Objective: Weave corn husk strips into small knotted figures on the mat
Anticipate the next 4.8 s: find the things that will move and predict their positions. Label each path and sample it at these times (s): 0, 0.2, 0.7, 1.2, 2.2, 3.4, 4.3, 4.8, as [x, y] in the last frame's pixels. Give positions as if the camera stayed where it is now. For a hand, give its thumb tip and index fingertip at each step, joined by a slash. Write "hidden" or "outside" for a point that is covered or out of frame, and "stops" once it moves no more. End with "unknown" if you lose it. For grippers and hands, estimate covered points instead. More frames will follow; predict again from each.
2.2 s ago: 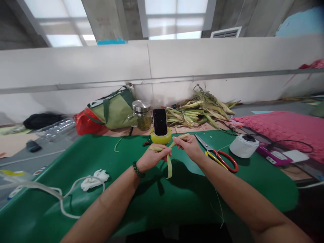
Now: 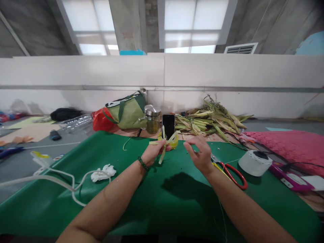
woven corn husk strips: [166, 142] [166, 144] [168, 145] [167, 145] [175, 155] [173, 150] stops
left hand: [169, 138]/[169, 144] [172, 139]/[172, 144] [172, 142]/[169, 146] [171, 141]/[168, 144] [182, 165]/[181, 168] [180, 149]/[176, 154] [172, 153]/[178, 143] [175, 150]/[176, 151]
right hand: [181, 144]/[183, 148] [166, 155]/[171, 161] [167, 158]/[175, 164] [167, 161]/[173, 168] [175, 153]/[178, 158] [175, 149]/[179, 157] [178, 150]/[174, 150] [180, 149]/[177, 151]

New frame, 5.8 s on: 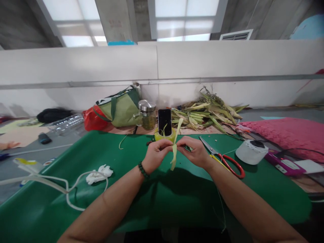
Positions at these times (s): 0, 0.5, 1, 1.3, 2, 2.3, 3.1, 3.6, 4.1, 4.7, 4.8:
woven corn husk strips: [174, 146] [170, 147] [170, 147] [166, 142] [168, 144] [166, 142] [161, 138] stops
left hand: [174, 146]/[173, 146] [178, 148]/[174, 152] [177, 148]/[170, 153] [173, 141]/[168, 145] [174, 143]/[169, 146] [172, 141]/[167, 143] [167, 137]/[163, 139] stops
right hand: [177, 147]/[176, 149] [174, 150]/[172, 152] [174, 150]/[178, 152] [195, 125]/[189, 133] [190, 147]/[188, 145] [188, 145]/[187, 144] [185, 147]/[184, 143] [185, 147]/[184, 141] [185, 147]/[185, 141] [186, 146]/[187, 140] [186, 145]/[188, 140]

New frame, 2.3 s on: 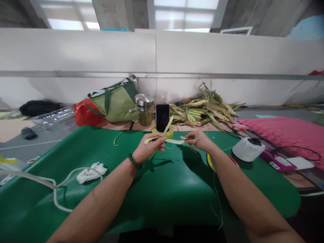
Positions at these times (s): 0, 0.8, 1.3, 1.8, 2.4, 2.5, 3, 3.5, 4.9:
woven corn husk strips: [164, 138] [159, 134] [159, 135] [160, 135] [160, 135] [160, 136] [162, 138] [169, 143] [170, 142]
left hand: [170, 138]/[165, 140] [165, 133]/[161, 136] [165, 133]/[161, 137] [165, 134]/[162, 138] [166, 135]/[162, 139] [167, 135]/[162, 138] [169, 137]/[164, 140] [178, 146]/[174, 150] [174, 147]/[173, 151]
right hand: [186, 142]/[184, 141] [184, 144]/[182, 140] [183, 144]/[183, 138] [184, 144]/[183, 138] [184, 142]/[186, 137] [184, 142]/[186, 137] [189, 141]/[189, 139] [169, 140]/[172, 145] [169, 143]/[168, 143]

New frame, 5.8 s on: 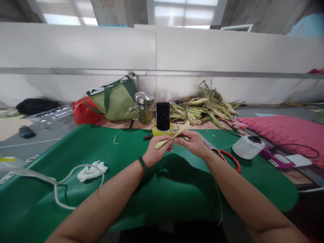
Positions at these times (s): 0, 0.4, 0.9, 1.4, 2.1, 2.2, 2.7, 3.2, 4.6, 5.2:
woven corn husk strips: [172, 139] [172, 140] [170, 140] [171, 139] [172, 140] [172, 140] [173, 140] [174, 142] [168, 149] [165, 155]
left hand: [177, 141]/[174, 145] [178, 140]/[176, 143] [172, 135]/[169, 142] [177, 138]/[175, 143] [176, 136]/[176, 141] [177, 137]/[175, 141] [177, 138]/[173, 143] [178, 142]/[173, 147] [175, 151]/[171, 156] [174, 151]/[170, 154]
right hand: [174, 138]/[173, 139] [173, 135]/[170, 140] [170, 144]/[169, 146] [172, 137]/[176, 142] [173, 135]/[174, 142] [174, 134]/[175, 142] [174, 135]/[176, 142] [175, 133]/[177, 141] [170, 143]/[169, 147] [166, 146]/[164, 150]

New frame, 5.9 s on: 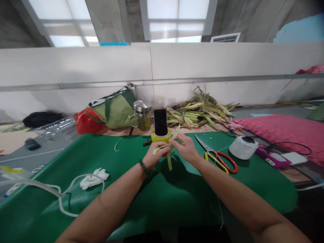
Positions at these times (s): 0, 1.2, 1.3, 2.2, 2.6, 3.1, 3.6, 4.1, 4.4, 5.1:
woven corn husk strips: [170, 144] [163, 141] [163, 142] [162, 140] [164, 156] [162, 138] [168, 140] [169, 144] stops
left hand: [174, 147]/[171, 149] [168, 140]/[166, 143] [168, 140]/[166, 144] [166, 139]/[165, 143] [171, 152]/[169, 157] [164, 136]/[163, 139] [172, 145]/[172, 144] [167, 143]/[171, 147] [173, 147]/[172, 148] [177, 151]/[173, 154]
right hand: [170, 140]/[172, 144] [162, 151]/[171, 159] [162, 152]/[171, 160] [162, 151]/[169, 157] [167, 148]/[166, 152] [181, 135]/[178, 142] [167, 140]/[169, 141] [170, 143]/[170, 144] [172, 138]/[172, 139] [172, 143]/[175, 146]

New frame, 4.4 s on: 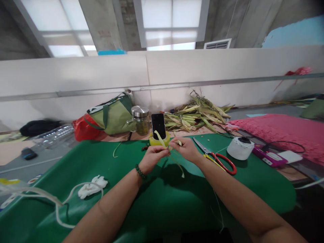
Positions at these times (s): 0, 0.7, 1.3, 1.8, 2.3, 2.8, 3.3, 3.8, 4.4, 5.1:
woven corn husk strips: [168, 147] [169, 149] [168, 151] [162, 145] [167, 148] [166, 144] [167, 148] [169, 149] [168, 147] [158, 143]
left hand: [172, 151]/[171, 152] [176, 155]/[172, 157] [178, 156]/[173, 163] [162, 140]/[167, 143] [171, 145]/[171, 154] [169, 148]/[168, 140] [167, 151]/[169, 145] [172, 153]/[172, 146] [170, 148]/[171, 148] [163, 141]/[162, 143]
right hand: [170, 142]/[170, 143] [170, 147]/[173, 150] [169, 150]/[169, 152] [165, 148]/[172, 155] [168, 144]/[171, 147] [173, 145]/[171, 142] [168, 151]/[169, 148] [170, 150]/[170, 150] [170, 143]/[173, 146] [168, 145]/[174, 151]

